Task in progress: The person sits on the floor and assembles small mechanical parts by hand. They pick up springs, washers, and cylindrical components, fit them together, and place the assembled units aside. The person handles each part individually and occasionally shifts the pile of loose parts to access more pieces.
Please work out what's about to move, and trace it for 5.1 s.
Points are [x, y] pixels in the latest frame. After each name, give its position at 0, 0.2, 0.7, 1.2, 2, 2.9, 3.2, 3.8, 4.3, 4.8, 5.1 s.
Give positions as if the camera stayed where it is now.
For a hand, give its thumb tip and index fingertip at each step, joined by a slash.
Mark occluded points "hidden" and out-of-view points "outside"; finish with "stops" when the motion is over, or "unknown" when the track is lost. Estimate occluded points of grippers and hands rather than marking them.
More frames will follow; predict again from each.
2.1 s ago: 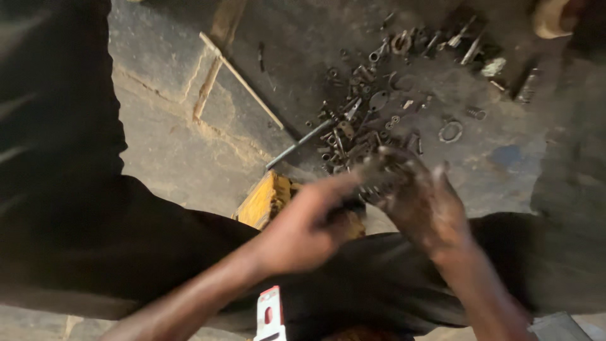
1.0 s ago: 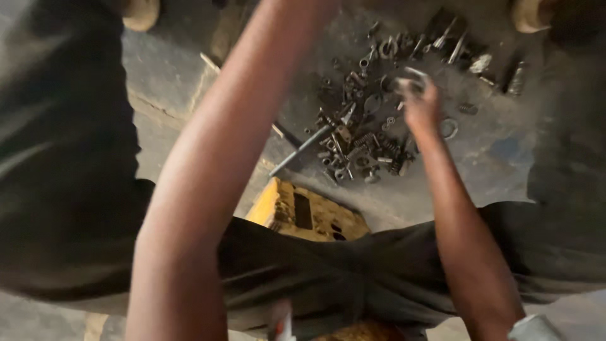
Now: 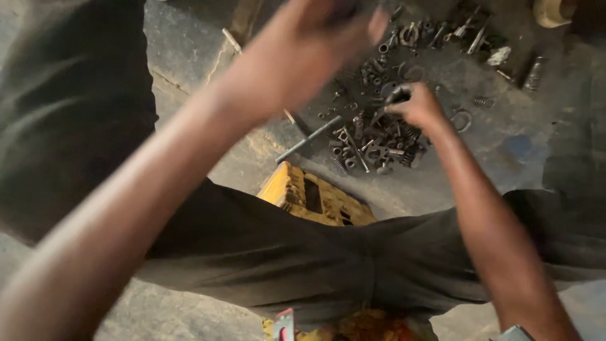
dark cylindrical metal part: [399, 97] [405, 93] [457, 176] [564, 94] hidden hidden hidden hidden hidden hidden hidden
right hand: [389, 111]/[390, 102] [398, 117]/[397, 98] [439, 184]/[451, 164] [505, 104]/[519, 84] [386, 26]/[403, 7] [427, 18]/[441, 1] [383, 70]/[407, 43] [332, 109]/[339, 88] [385, 122]/[384, 100] [434, 174]/[425, 138] [448, 170]/[416, 131]

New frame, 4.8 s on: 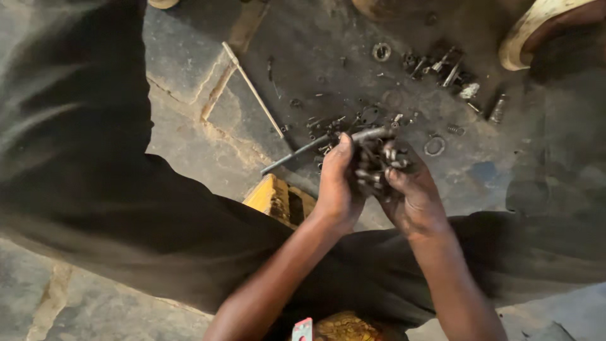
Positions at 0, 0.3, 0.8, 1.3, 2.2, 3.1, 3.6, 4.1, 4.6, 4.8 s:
left hand: [338, 136]/[378, 133] [336, 136]/[370, 128] [334, 137]/[371, 121] [338, 149]/[370, 128] [322, 136]/[365, 127] [335, 132]/[374, 127] unknown
right hand: [392, 171]/[387, 143] [403, 168]/[380, 136] [424, 172]/[385, 144] [428, 175]/[388, 143] [430, 182]/[409, 135] [445, 167]/[420, 141] unknown

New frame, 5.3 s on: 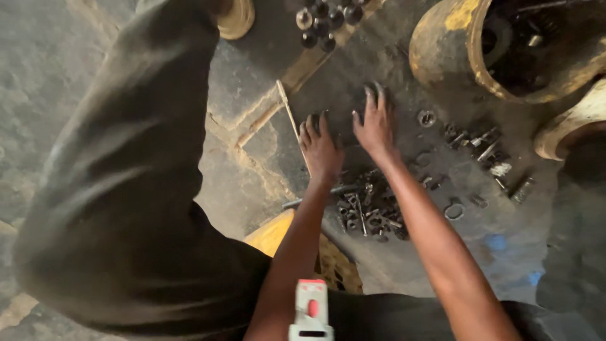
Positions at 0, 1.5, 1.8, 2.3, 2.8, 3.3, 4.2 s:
large steel hex nut: [426, 118] [426, 118] [410, 129] [424, 162] outside outside [600, 120]
pile of bolts, springs and washers: [373, 207] [395, 188] [390, 211] stops
left hand: [339, 136]/[320, 112] [373, 148]/[374, 126] [358, 136]/[353, 128] [361, 123]/[353, 115] [428, 308]/[422, 280] outside [384, 282]/[377, 255]
right hand: [356, 107]/[373, 80] [397, 136]/[411, 121] [387, 133]/[393, 109] [400, 163]/[400, 140] outside/[466, 299] outside/[440, 303] [500, 99]/[543, 69]

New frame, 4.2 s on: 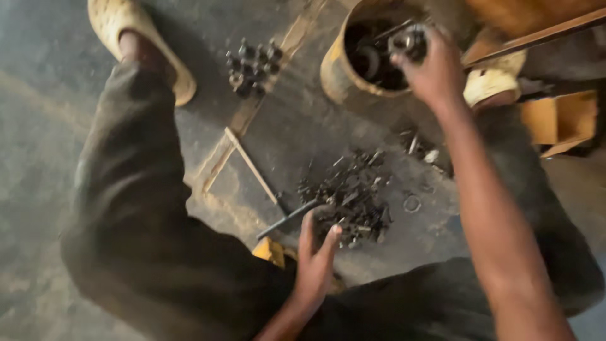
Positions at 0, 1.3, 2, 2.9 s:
T-handle socket wrench: [262, 181] [262, 181] [215, 154] [183, 176]
pile of bolts, springs and washers: [352, 197] [352, 197] [352, 197] [337, 194]
left hand: [337, 229]/[330, 211] [213, 219]/[221, 207] [232, 215]/[238, 205] [246, 224]/[248, 207]
right hand: [392, 62]/[413, 32] [288, 204]/[283, 181] [233, 198]/[236, 174] [303, 231]/[295, 199]

